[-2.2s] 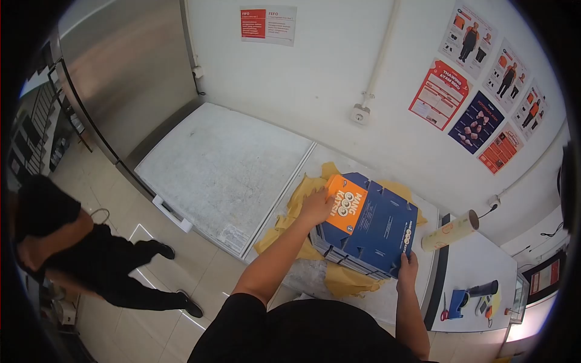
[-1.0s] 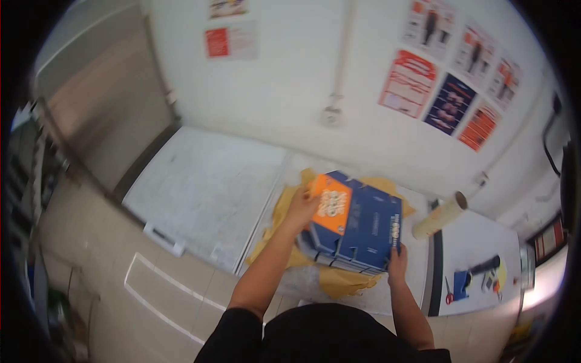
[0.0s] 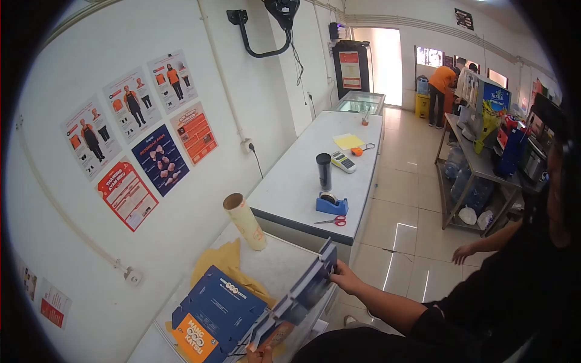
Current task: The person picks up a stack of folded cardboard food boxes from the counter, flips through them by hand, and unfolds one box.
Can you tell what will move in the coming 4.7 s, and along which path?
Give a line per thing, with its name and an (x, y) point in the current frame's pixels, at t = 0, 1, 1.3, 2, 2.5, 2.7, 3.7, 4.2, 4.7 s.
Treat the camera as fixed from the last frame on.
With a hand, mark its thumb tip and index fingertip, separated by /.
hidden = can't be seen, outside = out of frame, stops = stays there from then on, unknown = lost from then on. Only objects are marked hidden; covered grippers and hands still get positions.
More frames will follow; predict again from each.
stack of flat blue and orange cardboard food boxes: (296, 298) (292, 308) (299, 312) (300, 314) (306, 307) (305, 307) (332, 272) (316, 271) hidden
left hand: (270, 349)/(266, 344) (266, 344)/(250, 338) (268, 347)/(255, 342) (272, 345)/(263, 341) (266, 341)/(260, 337) (262, 332)/(254, 326) (323, 271)/(330, 264) (287, 261)/(273, 254) (261, 266)/(258, 260)
right hand: (329, 277)/(322, 262) (325, 279)/(318, 260) (330, 284)/(323, 267) (331, 284)/(321, 273) (342, 289)/(339, 280) (342, 298)/(339, 291) (354, 285)/(342, 273) (349, 281)/(336, 274) (350, 277)/(339, 270)

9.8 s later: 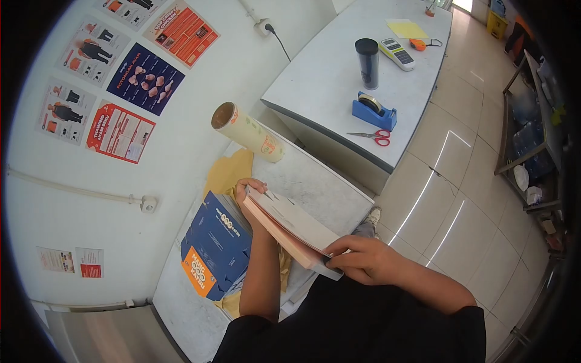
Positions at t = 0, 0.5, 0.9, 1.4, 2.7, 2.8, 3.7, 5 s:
right hand: (342, 269)/(333, 265) (337, 279)/(336, 263) (338, 278)/(337, 263) (339, 276)/(336, 263) (344, 266)/(325, 264) (346, 265)/(328, 264) (340, 273)/(341, 260) (315, 269)/(313, 251)

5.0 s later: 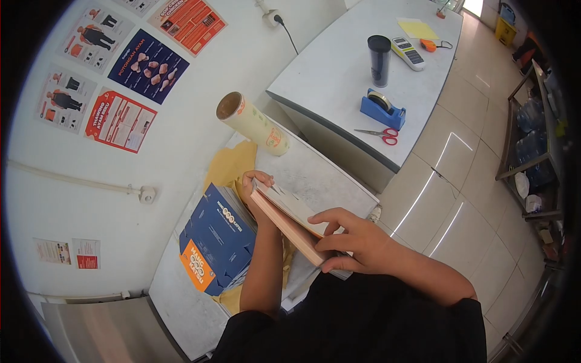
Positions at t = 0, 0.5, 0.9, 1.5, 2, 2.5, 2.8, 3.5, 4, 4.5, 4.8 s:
right hand: (324, 271)/(323, 251) (326, 263)/(321, 251) (327, 259)/(321, 249) (332, 245)/(339, 238) (337, 244)/(323, 237) (327, 274)/(321, 244) (326, 271)/(322, 245) (328, 264)/(324, 245) (329, 261)/(314, 242) (329, 260)/(315, 245) (328, 264)/(313, 247)

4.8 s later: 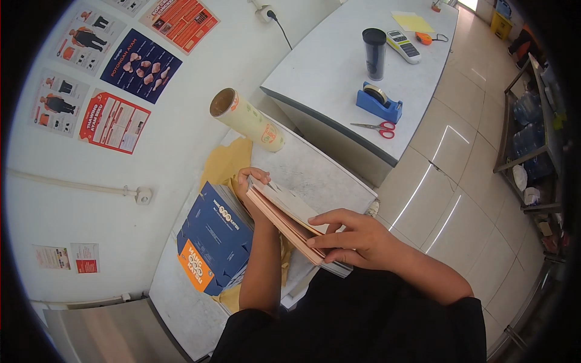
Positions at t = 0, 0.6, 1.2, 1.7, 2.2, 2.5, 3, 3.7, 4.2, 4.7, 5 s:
left hand: (242, 175)/(257, 177) (255, 175)/(255, 177) (253, 174)/(256, 177) (253, 176)/(255, 177) (243, 175)/(257, 177) (255, 176)/(255, 176) (250, 175)/(255, 176) (240, 175)/(256, 178) (253, 174)/(256, 176) (244, 176)/(256, 177) (247, 177)/(254, 178)
right hand: (327, 261)/(312, 245) (327, 264)/(311, 244) (331, 249)/(318, 240) (325, 264)/(322, 251) (326, 260)/(324, 250) (325, 259)/(324, 249) (328, 256)/(326, 250) (323, 253)/(325, 250) (334, 242)/(333, 235) (327, 241)/(336, 236) (324, 244)/(338, 236)

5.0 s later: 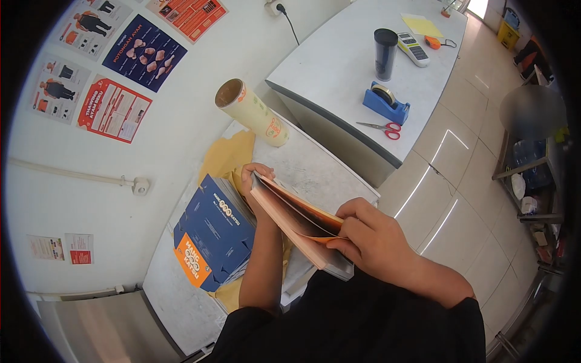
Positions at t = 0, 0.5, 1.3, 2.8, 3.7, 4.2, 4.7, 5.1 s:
right hand: (334, 245)/(349, 237) (335, 244)/(330, 233) (334, 253)/(322, 240) (330, 267)/(320, 246) (325, 269)/(314, 248) (325, 267)/(313, 249) (327, 265)/(311, 248) (329, 263)/(313, 247)

